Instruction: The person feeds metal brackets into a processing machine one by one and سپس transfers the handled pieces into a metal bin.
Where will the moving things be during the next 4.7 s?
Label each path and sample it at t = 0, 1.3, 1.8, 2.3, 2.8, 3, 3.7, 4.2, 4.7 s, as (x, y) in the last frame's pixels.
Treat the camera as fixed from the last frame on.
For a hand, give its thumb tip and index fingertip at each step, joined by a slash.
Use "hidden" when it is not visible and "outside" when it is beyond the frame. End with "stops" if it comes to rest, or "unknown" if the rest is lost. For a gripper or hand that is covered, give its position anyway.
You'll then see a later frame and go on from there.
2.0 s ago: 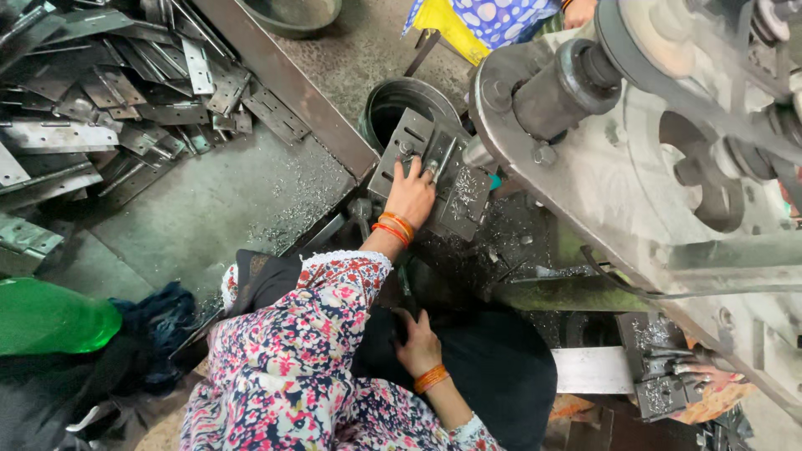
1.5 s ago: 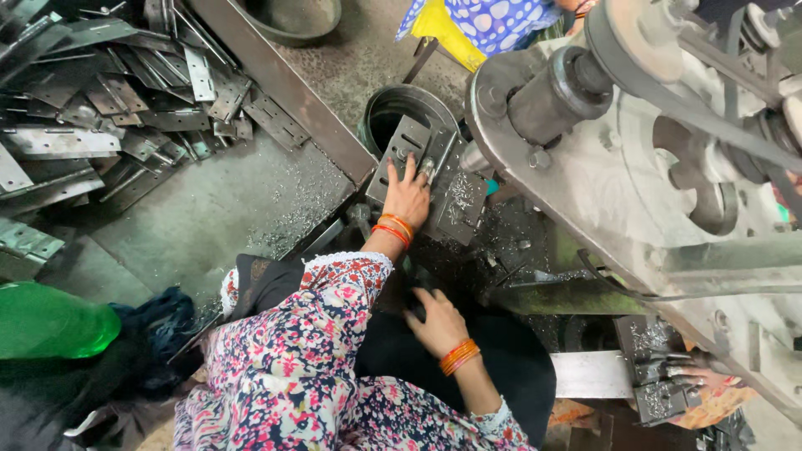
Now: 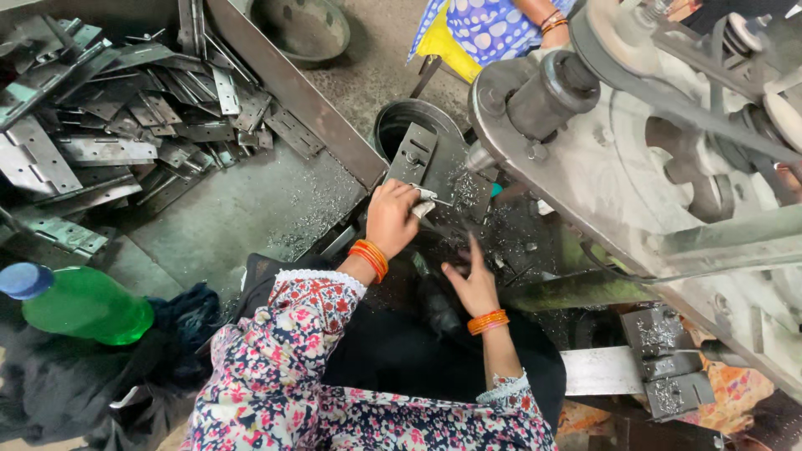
steel hinge: (441, 225) (437, 200) (436, 193) (437, 193) (443, 180) (441, 170) stops
machine lever with black grip: (439, 311) (425, 298) (433, 287) (425, 307) (417, 318) (428, 292) (433, 283) (421, 313) (434, 285)
left hand: (422, 211)/(422, 195) (418, 226)/(421, 213) (419, 229)/(420, 215) (419, 219)/(417, 212) (424, 207)/(421, 202) (427, 202)/(424, 197) (424, 201)/(429, 191) stops
right hand: (445, 269)/(472, 236) (415, 320)/(423, 288) (425, 301)/(426, 279) (417, 321)/(416, 294) (405, 334)/(411, 308) (417, 316)/(422, 289) (423, 300)/(424, 278) (411, 325)/(415, 302) (426, 299)/(426, 278)

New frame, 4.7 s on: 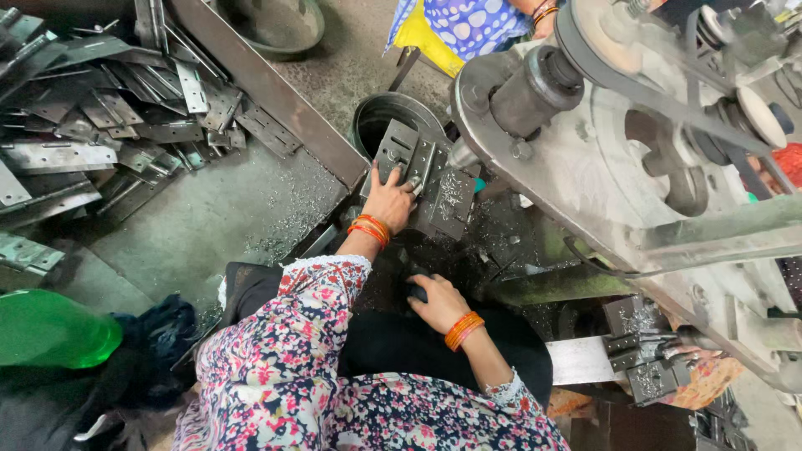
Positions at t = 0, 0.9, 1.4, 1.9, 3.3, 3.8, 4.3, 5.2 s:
bunch of steel hinges: hidden hidden hidden hidden outside (42, 57) (78, 68) (87, 73)
machine lever with black grip: (419, 286) (417, 291) (404, 317) (410, 311) (431, 296) (450, 308) (454, 316) (411, 286)
left hand: (408, 204)/(411, 195) (408, 206)/(411, 195) (411, 207)/(408, 200) (414, 194)/(410, 186) (48, 84)/(8, 49) unknown
right hand: (410, 300)/(410, 280) (411, 309)/(409, 288) (394, 330)/(395, 306) (401, 327)/(404, 303) (422, 310)/(424, 283) (442, 324)/(440, 298) (445, 330)/(442, 306) (404, 296)/(408, 273)

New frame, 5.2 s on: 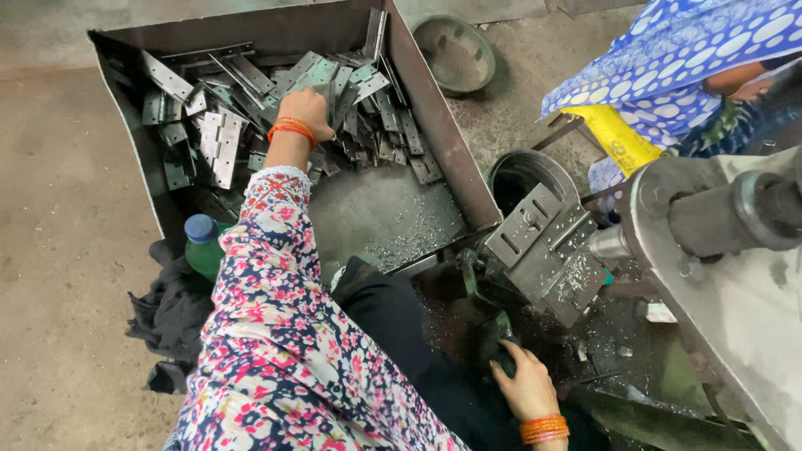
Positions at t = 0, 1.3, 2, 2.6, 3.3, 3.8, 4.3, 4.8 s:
steel hinge: hidden (342, 217) (527, 245) (552, 254) (562, 231) (568, 235) (568, 234) (569, 228)
bunch of steel hinges: (326, 85) (347, 104) stops
machine lever with black grip: (504, 356) (509, 357) (506, 353) (508, 359) (487, 372) (483, 376) (499, 360) (508, 350)
left hand: (327, 130)/(316, 114) (347, 233)/(312, 209) (518, 291)/(532, 261) (507, 301)/(517, 279) (513, 282)/(522, 268) (516, 288)/(525, 267) (518, 287)/(526, 269) (522, 276)/(522, 265)
right hand: (493, 363)/(505, 340) (497, 364)/(507, 343) (491, 366)/(503, 343) (488, 372)/(502, 348) (470, 385)/(482, 358) (468, 386)/(485, 362) (481, 378)/(490, 354) (495, 369)/(510, 332)

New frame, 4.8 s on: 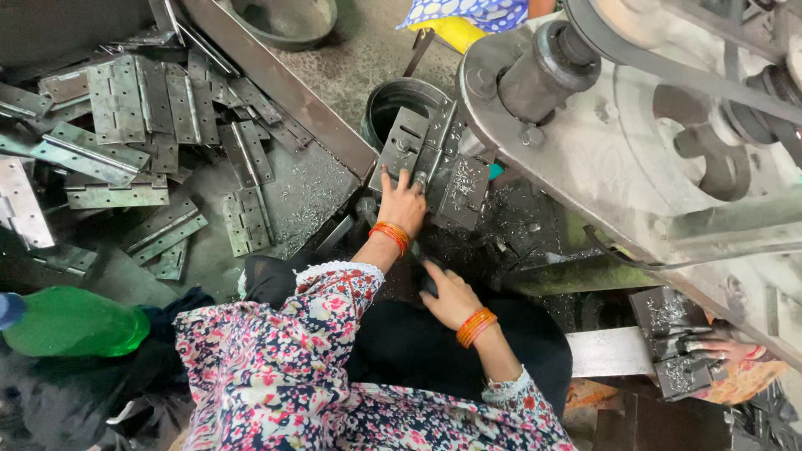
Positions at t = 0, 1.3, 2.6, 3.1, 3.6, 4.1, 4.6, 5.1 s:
steel hinge: (439, 148) (438, 165) (445, 152) (438, 187) (442, 201) (470, 206) (432, 192) (431, 182)
machine lever with black grip: (430, 278) (429, 285) (419, 319) (436, 280) (439, 284) (442, 301) (442, 301) (425, 304)
left hand: (417, 208)/(415, 198) (425, 193)/(422, 189) (431, 184)/(429, 173) (413, 230)/(413, 218) (428, 228)/(429, 217) (442, 189)/(444, 181) (421, 225)/(417, 201) (415, 222)/(412, 209)
right hand: (425, 300)/(426, 262) (424, 303)/(425, 276) (410, 331)/(413, 306) (423, 298)/(426, 276) (422, 295)/(432, 260) (484, 225)/(497, 215) (433, 239)/(429, 218) (418, 324)/(419, 282)

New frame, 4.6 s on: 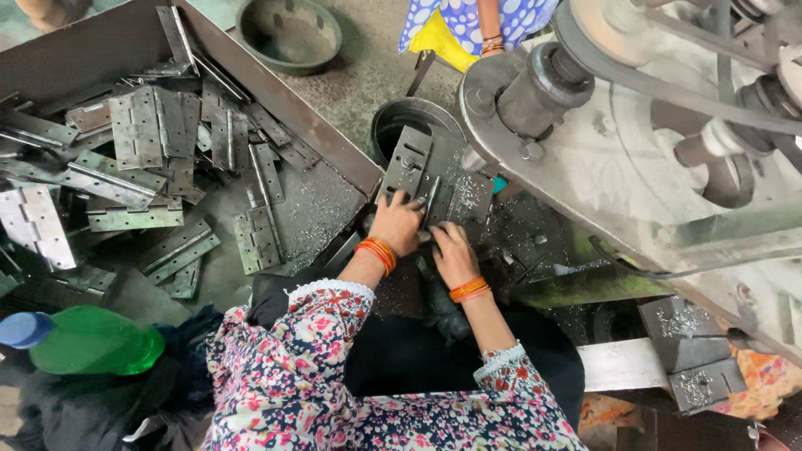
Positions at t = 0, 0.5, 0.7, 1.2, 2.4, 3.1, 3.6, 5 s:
steel hinge: (432, 203) (432, 193) (433, 191) (433, 186) (431, 181) (437, 174) (434, 164) hidden
machine lever with black grip: (446, 311) (430, 314) (419, 322) (430, 329) (429, 331) (432, 340) (439, 307) (435, 297)
left hand: (423, 236)/(419, 212) (417, 234)/(414, 221) (419, 228)/(415, 221) (423, 217)/(419, 210) (420, 214)/(416, 210) (422, 212)/(419, 207) (426, 207)/(422, 202) (270, 248)/(214, 232)
right hand: (435, 249)/(431, 229) (424, 335)/(423, 292) (411, 337)/(414, 303) (418, 345)/(425, 306) (428, 360)/(419, 320) (420, 377)/(428, 326) (439, 333)/(448, 294) (440, 315)/(447, 284)

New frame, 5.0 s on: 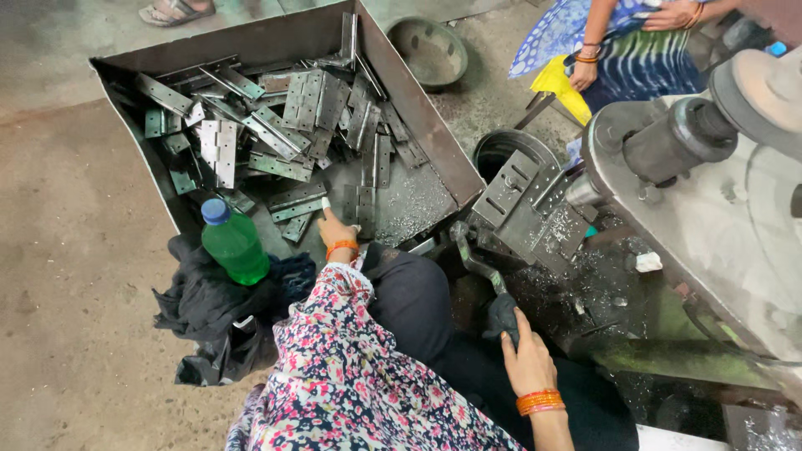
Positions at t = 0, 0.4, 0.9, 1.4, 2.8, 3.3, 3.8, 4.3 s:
steel hinge: (358, 208) (352, 204) (480, 212) (534, 227) (530, 215) (535, 203) (539, 200) (543, 198)
machine lever with black grip: (504, 317) (502, 320) (503, 316) (507, 320) (498, 318) (474, 334) (496, 314) (493, 315)
left hand: (359, 226)/(320, 198) (351, 222)/(325, 205) (466, 202)/(492, 181) (509, 270)/(533, 261) (501, 248)/(500, 240) (509, 232)/(506, 226) stops
right hand: (504, 335)/(519, 308) (501, 338)/(516, 311) (496, 339)/(512, 310) (497, 340)/(512, 311) (483, 332)/(507, 324) (461, 345)/(492, 320) (485, 334)/(506, 310) (482, 333)/(505, 308)

